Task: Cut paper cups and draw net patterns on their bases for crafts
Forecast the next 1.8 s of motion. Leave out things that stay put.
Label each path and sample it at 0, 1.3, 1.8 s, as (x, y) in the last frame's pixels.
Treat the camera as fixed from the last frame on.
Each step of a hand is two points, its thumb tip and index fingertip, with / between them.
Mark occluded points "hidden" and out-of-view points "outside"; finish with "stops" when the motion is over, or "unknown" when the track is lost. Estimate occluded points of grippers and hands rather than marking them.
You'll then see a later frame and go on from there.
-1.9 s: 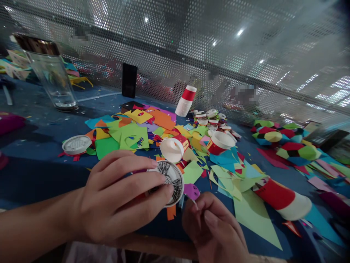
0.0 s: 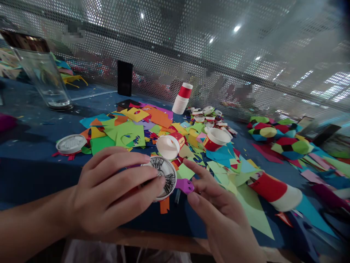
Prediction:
left hand: (158, 200)/(161, 184) (154, 195)/(160, 181) (161, 212)/(163, 187)
right hand: (185, 190)/(185, 194) (200, 189)/(201, 204) (179, 187)/(183, 199)

